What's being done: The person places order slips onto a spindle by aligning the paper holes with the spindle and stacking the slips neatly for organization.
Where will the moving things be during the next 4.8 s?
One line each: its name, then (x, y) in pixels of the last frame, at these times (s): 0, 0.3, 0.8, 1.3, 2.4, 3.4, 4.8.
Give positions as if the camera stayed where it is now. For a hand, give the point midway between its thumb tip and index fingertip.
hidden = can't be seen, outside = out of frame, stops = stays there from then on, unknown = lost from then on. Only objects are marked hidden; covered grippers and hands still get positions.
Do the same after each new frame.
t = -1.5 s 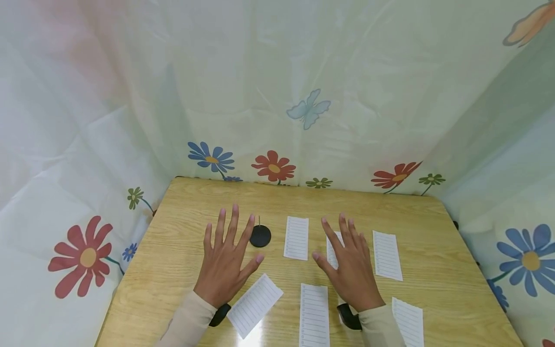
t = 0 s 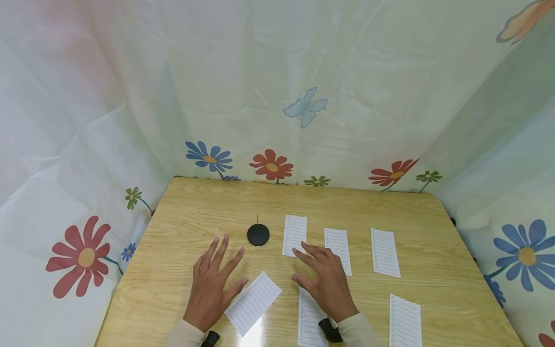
left hand: (257, 265) (251, 274) (244, 289) (241, 299) (241, 307) (240, 308) (239, 301)
right hand: (304, 264) (297, 274) (290, 282) (290, 286) (289, 291) (288, 291) (288, 279)

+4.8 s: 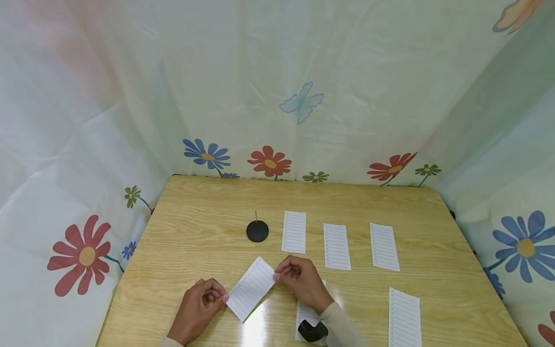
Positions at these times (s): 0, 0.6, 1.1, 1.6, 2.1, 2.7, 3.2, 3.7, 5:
white lined order slip: (251, 289) (251, 280) (251, 266) (251, 253) (251, 245) (251, 239) (247, 235) (250, 233) (250, 228)
left hand: (239, 297) (240, 290) (238, 275) (237, 262) (238, 256) (239, 251) (237, 246) (238, 243) (240, 236)
right hand: (287, 274) (286, 265) (287, 251) (285, 237) (284, 229) (282, 221) (275, 214) (274, 212) (271, 204)

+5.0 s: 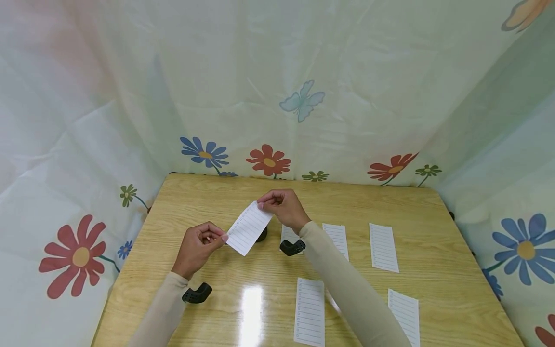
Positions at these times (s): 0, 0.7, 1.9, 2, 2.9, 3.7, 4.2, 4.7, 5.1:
white lined order slip: (249, 228) (249, 229) (250, 230) (250, 231) (251, 236) (251, 241) stops
left hand: (239, 237) (239, 238) (239, 240) (239, 241) (241, 244) (241, 247) stops
right hand: (270, 204) (272, 206) (273, 208) (274, 210) (274, 215) (274, 221) stops

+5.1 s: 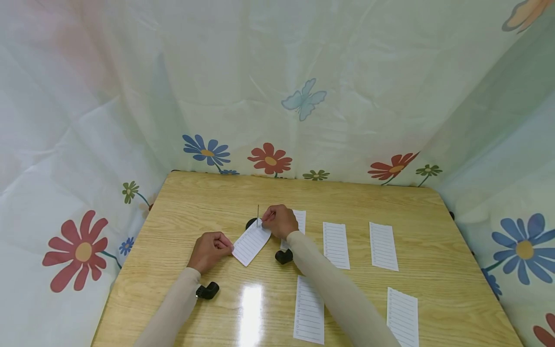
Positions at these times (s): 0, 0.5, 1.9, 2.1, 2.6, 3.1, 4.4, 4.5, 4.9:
left hand: (244, 248) (244, 249) (244, 248) (244, 248) (252, 243) (254, 239) (268, 241) (270, 241) (279, 243)
right hand: (276, 223) (277, 223) (278, 223) (280, 222) (282, 219) (287, 217) (299, 215) stops

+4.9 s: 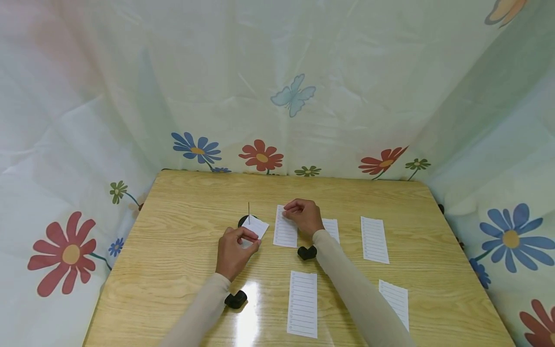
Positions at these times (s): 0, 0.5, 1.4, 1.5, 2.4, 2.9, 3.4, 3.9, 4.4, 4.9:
white lined order slip: (285, 227) (285, 227) (285, 227) (285, 227) (281, 222) (278, 219) (269, 218) (259, 222) (246, 223) (237, 226)
left hand: (271, 240) (280, 240) (289, 240) (289, 240) (290, 240) (288, 240) (284, 236) (279, 236) (272, 235) (267, 234)
right hand: (296, 211) (302, 208) (306, 207) (306, 207) (306, 210) (306, 210) (304, 210) (303, 206) (299, 205) (296, 204)

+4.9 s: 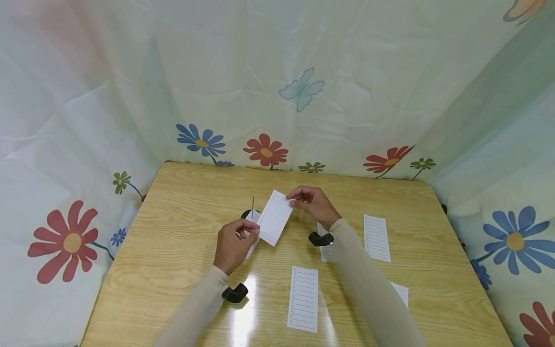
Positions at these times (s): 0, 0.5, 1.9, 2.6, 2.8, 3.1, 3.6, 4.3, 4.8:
white lined order slip: (275, 218) (273, 214) (251, 210) (250, 212) (248, 212) (248, 214) (249, 216) (249, 223) (249, 227)
left hand: (271, 230) (269, 228) (245, 221) (242, 221) (242, 222) (241, 223) (242, 225) (243, 231) (243, 235)
right hand: (300, 200) (298, 196) (275, 192) (273, 194) (272, 194) (272, 196) (272, 198) (273, 204) (273, 209)

